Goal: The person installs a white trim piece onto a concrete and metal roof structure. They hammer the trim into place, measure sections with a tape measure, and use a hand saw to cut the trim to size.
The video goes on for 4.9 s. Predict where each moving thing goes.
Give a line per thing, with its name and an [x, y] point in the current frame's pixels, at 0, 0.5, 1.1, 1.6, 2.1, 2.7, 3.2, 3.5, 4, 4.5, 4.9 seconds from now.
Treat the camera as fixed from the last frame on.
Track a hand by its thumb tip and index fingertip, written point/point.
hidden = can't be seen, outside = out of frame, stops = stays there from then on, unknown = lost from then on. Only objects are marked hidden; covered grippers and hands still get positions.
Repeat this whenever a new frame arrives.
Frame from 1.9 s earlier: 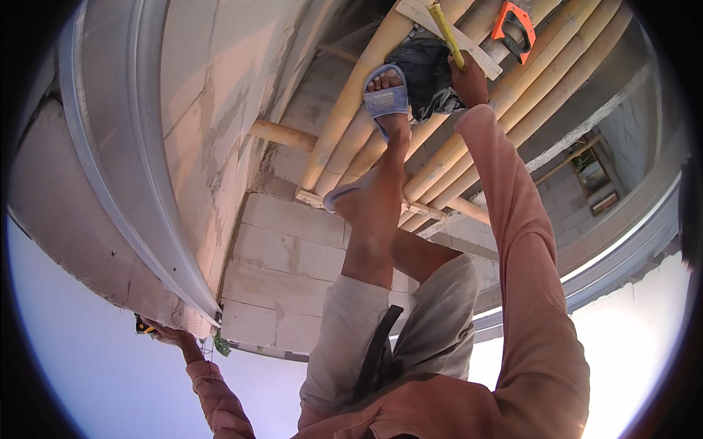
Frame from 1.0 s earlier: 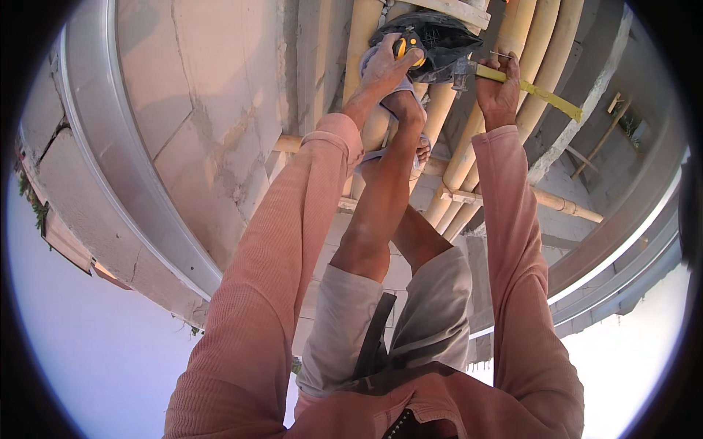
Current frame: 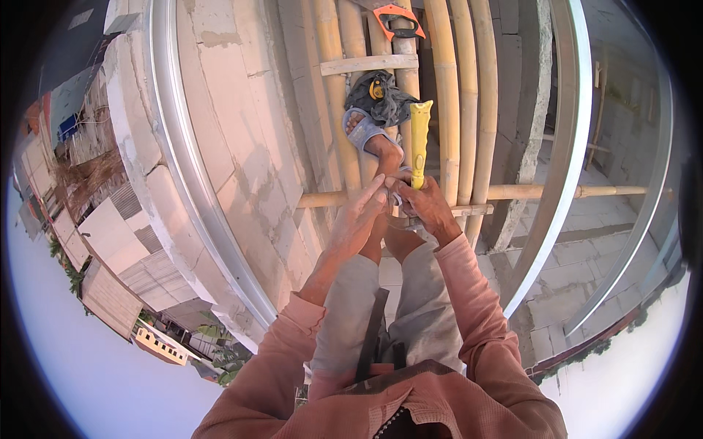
claw hammer with yellow handle: [418, 159] [489, 272] [488, 346] [505, 400] [473, 347] [378, 361] [333, 360] [316, 355] [252, 365] [246, 327] [252, 327]
left hand: [382, 194]/[380, 177] [388, 222]/[381, 203] [229, 187]/[236, 185] [269, 204]/[269, 198] [292, 176]/[290, 146] [478, 93]/[462, 74] [560, 211]/[545, 191] [571, 267]/[562, 240] [461, 367]/[461, 354] [426, 374]/[430, 369] [432, 370]/[437, 366]
right hand: [393, 182]/[389, 181] [476, 259]/[456, 255] [484, 358]/[482, 310] [519, 402]/[521, 370] [473, 353]/[476, 338] [383, 360]/[373, 356] [340, 357]/[329, 357] [321, 356]/[312, 350] [268, 364]/[265, 354] [256, 333]/[250, 323] [260, 331]/[254, 322]

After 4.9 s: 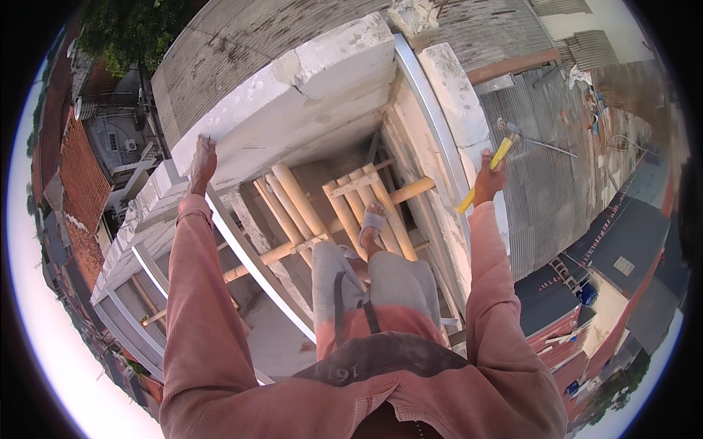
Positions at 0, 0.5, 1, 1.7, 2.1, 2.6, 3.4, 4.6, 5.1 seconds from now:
claw hammer with yellow handle: [495, 160] [494, 163] [493, 167] [495, 177] [494, 180] [495, 180] [422, 144] [385, 95] [390, 91]
small metal nail: hidden hidden hidden [381, 45] [417, 64] [405, 51] [411, 56] hidden hidden
left hand: [215, 138]/[212, 138] [216, 142]/[213, 140] [209, 153]/[205, 149] [374, 45]/[378, 54] [418, 57]/[419, 66] [412, 46]/[416, 62] [415, 53]/[417, 59] [417, 53]/[424, 56] [417, 53]/[424, 55]
right hand: [487, 153]/[492, 160] [482, 155]/[494, 156] [482, 160]/[489, 162] [487, 168]/[490, 172] [486, 169]/[492, 173] [486, 169]/[492, 173] [405, 132]/[403, 142] [378, 95]/[383, 94] [380, 98]/[385, 98]

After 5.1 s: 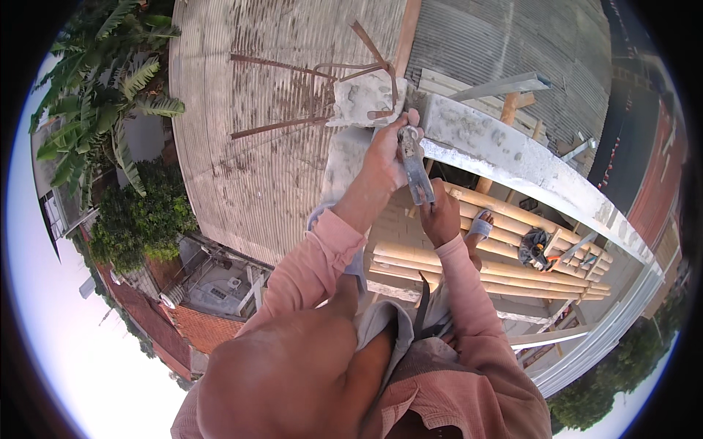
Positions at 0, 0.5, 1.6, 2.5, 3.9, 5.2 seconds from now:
claw hammer with yellow handle: [420, 178] [419, 180] [452, 195] [427, 190] [460, 203] [447, 197]
small metal nail: hidden hidden hidden hidden [416, 139] [407, 120]
left hand: [403, 114]/[412, 111] [404, 116]/[410, 113] [400, 121]/[408, 116] [377, 117]/[397, 106] [409, 130]/[414, 131] [400, 126]/[405, 117]
right hand: [420, 196]/[424, 191] [416, 198]/[429, 187] [436, 209]/[443, 204] [420, 196]/[431, 186] [440, 209]/[447, 198] [429, 202]/[435, 187]

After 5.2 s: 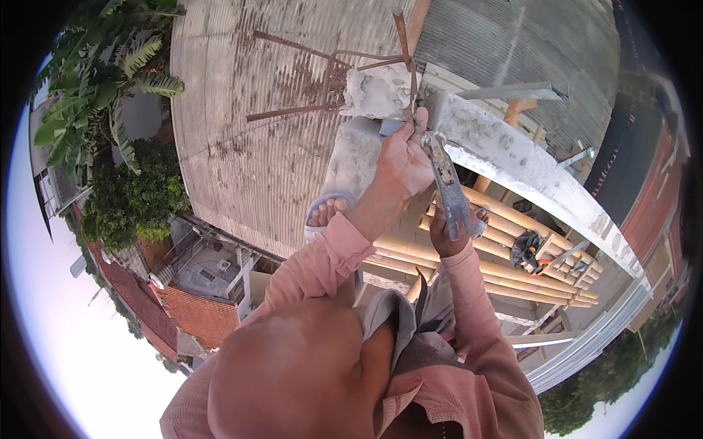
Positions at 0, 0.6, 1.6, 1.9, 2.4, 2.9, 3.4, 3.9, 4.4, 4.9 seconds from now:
claw hammer with yellow handle: [449, 195] [454, 204] [457, 213] [453, 212] [452, 212] [436, 191] [458, 199] [446, 165] [436, 165] [424, 156]
small metal nail: [414, 116] [424, 141] [417, 136] hidden hidden hidden hidden [392, 136] hidden hidden
left hand: [406, 122]/[412, 113] [423, 146]/[427, 146] [408, 132]/[416, 130] [408, 135]/[417, 137] [410, 137]/[418, 138] [406, 128]/[411, 130] [409, 135]/[418, 135] [393, 149]/[401, 156] [334, 125]/[336, 121] [335, 120]/[340, 119]
right hand: [430, 199]/[438, 184] [444, 217]/[449, 197] [442, 225]/[448, 208] [439, 227]/[448, 210] [439, 231]/[449, 214] [441, 211]/[448, 192] [441, 212]/[451, 194] [442, 193]/[450, 170] [425, 183]/[437, 162] [420, 180]/[431, 159]

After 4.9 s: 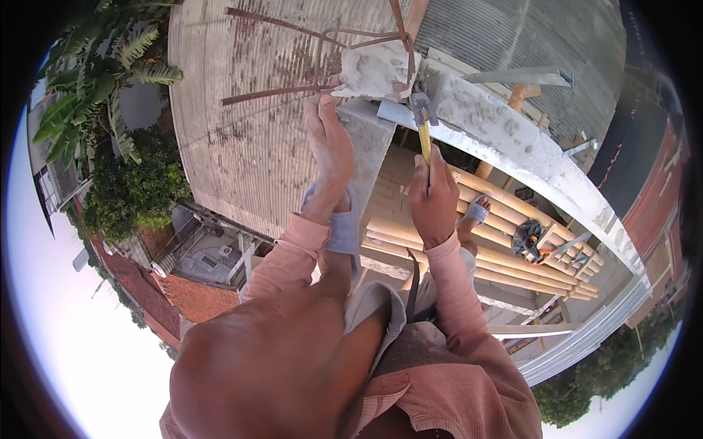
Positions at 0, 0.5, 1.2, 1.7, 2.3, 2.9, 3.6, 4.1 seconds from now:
claw hammer with yellow handle: [425, 140] [439, 140] [447, 125] [511, 164] [529, 154] [525, 165] [527, 141] [536, 149]
small metal nail: hidden hidden hidden hidden [441, 140] [440, 149] [431, 144] [430, 150]
left hand: [331, 102]/[337, 100] [330, 101]/[337, 96] [328, 99]/[338, 94] [443, 126]/[432, 111] [432, 161]/[420, 155] [438, 176]/[437, 173] [426, 149]/[432, 162] [427, 163]/[419, 158]
right hand: [421, 165]/[433, 144] [427, 163]/[440, 144] [437, 147]/[442, 133] [495, 162]/[494, 173] [516, 152]/[510, 163] [512, 161]/[506, 170] [515, 139]/[521, 137] [529, 143]/[525, 135]

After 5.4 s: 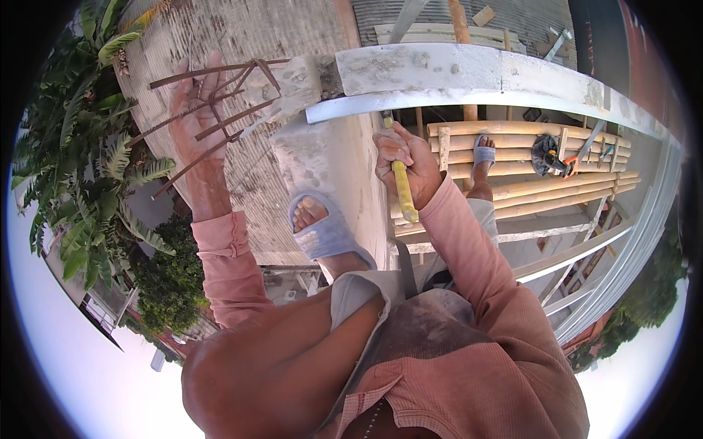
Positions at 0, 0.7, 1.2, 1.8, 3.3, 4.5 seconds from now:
claw hammer with yellow handle: [399, 170] [386, 163] [419, 183] [328, 224] [321, 214] [320, 211]
small metal nail: hidden hidden [183, 118] hidden [331, 80] [333, 90]
left hand: [184, 83]/[190, 60] [191, 84]/[198, 60] [185, 129]/[185, 116] [285, 186]/[302, 165] [284, 179]/[305, 156] [290, 177]/[303, 159]
right hand: [394, 123]/[403, 142] [382, 136]/[381, 152] [423, 183]/[415, 194] [350, 249]/[340, 217] [348, 89]/[348, 88] [347, 101]/[331, 96]

